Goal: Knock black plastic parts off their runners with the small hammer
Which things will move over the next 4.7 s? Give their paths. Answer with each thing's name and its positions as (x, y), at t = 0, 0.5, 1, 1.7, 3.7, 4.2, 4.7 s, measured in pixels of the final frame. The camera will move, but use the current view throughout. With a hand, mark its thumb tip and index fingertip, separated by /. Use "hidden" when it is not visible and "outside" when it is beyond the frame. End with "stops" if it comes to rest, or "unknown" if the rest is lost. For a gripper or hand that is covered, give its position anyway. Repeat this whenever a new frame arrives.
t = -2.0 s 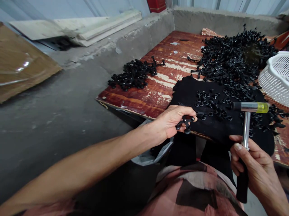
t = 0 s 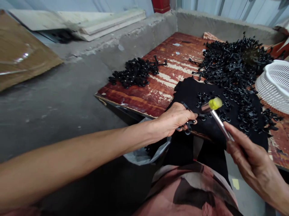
small hammer with yellow tip: (221, 125) (206, 107) (216, 108) (240, 132) (236, 132) (228, 128) (245, 126)
black plastic runner: (190, 121) (187, 126) (192, 126) (197, 123) (194, 117) stops
left hand: (196, 117)/(193, 121) (189, 122)/(182, 135) (195, 123)/(184, 135) (201, 124)/(194, 128) (198, 121)/(193, 116) (195, 121)/(193, 119) (194, 119)/(192, 120)
right hand: (228, 142)/(222, 125) (212, 117)/(217, 121) (216, 120)/(215, 121) (233, 142)/(229, 140) (235, 144)/(229, 135) (236, 153)/(233, 130) (237, 154)/(231, 131)

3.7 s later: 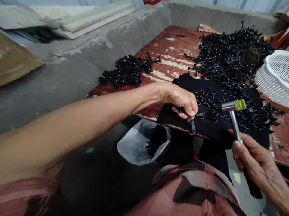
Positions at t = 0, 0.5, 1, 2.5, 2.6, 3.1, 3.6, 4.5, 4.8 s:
small hammer with yellow tip: (236, 130) (227, 127) (245, 124) (253, 125) (255, 124) (256, 127) (246, 127) (198, 107) (192, 96)
black plastic runner: hidden hidden hidden hidden hidden (219, 57) (211, 131) (161, 121) (156, 123)
left hand: (194, 121)/(189, 116) (192, 120)/(190, 119) (190, 118)/(189, 120) (207, 71)/(208, 72) (209, 63)/(210, 66) (217, 41)/(215, 40) (210, 126)/(204, 125) (164, 121)/(161, 119) (157, 122)/(156, 121)
right hand: (235, 143)/(229, 133) (236, 153)/(233, 129) (237, 153)/(230, 131) (251, 133)/(245, 127) (252, 132)/(246, 126) (253, 133)/(245, 126) (229, 134)/(232, 135) (204, 116)/(209, 124) (198, 105)/(199, 107)

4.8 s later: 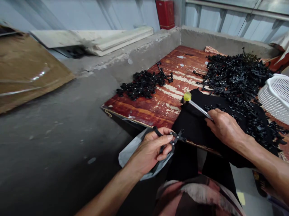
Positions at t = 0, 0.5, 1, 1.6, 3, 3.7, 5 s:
small hammer with yellow tip: (203, 112) (205, 111) (196, 116) (206, 106) (251, 145) (248, 146) (248, 145)
black plastic runner: (173, 137) (165, 136) (170, 138) (177, 137) (188, 126) (189, 126) (190, 123)
left hand: (174, 137)/(171, 135) (167, 137)/(165, 135) (172, 138)/(169, 136) (182, 136)/(178, 133) (192, 125)/(185, 120) (194, 127)/(185, 125) (192, 123)/(188, 120)
right hand: (208, 120)/(210, 122) (210, 121)/(211, 125) (204, 123)/(207, 127) (212, 114)/(214, 118) (238, 153)/(235, 152) stops

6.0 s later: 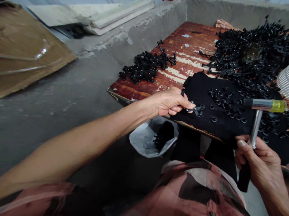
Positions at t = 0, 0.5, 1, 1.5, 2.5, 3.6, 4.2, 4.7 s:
small hammer with yellow tip: (254, 132) (254, 133) (232, 120) (225, 117) (242, 135) stops
black plastic runner: (191, 107) (189, 113) (203, 129) (198, 130) (192, 115) (191, 115) (189, 110) hidden
left hand: (196, 108)/(188, 103) (192, 112)/(183, 110) (210, 126)/(196, 124) (208, 130)/(202, 129) (196, 114)/(190, 113) (195, 114)/(189, 113) (193, 111)/(187, 106) unknown
right hand: (238, 140)/(236, 139) (239, 142)/(237, 140) (219, 132)/(217, 129) (215, 131)/(212, 131) (231, 146)/(226, 143) stops

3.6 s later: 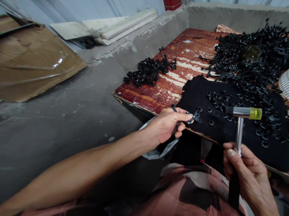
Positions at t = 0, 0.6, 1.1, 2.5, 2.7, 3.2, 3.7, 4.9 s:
small hammer with yellow tip: (239, 138) (239, 139) (239, 138) (228, 127) (219, 125) (220, 123) hidden (248, 127)
black plastic runner: (188, 118) (186, 112) hidden (186, 113) (186, 113) (186, 113) (187, 113) (193, 102)
left hand: (192, 117)/(186, 116) (190, 113)/(183, 109) unknown
right hand: (228, 149)/(223, 145) (228, 150)/(224, 146) (227, 150)/(224, 146) (229, 153)/(229, 127) (228, 148)/(223, 124) (231, 149)/(224, 125) unknown

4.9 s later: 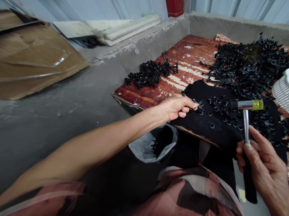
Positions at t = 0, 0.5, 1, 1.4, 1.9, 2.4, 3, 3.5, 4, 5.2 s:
small hammer with yellow tip: (247, 131) (245, 131) (244, 131) (239, 130) (226, 121) (235, 124) (245, 127) (241, 129) (240, 129) (235, 114)
right hand: (246, 144)/(250, 126) (245, 144)/(248, 126) (244, 144)/(247, 126) (239, 146)/(241, 127) (233, 143)/(229, 121) unknown

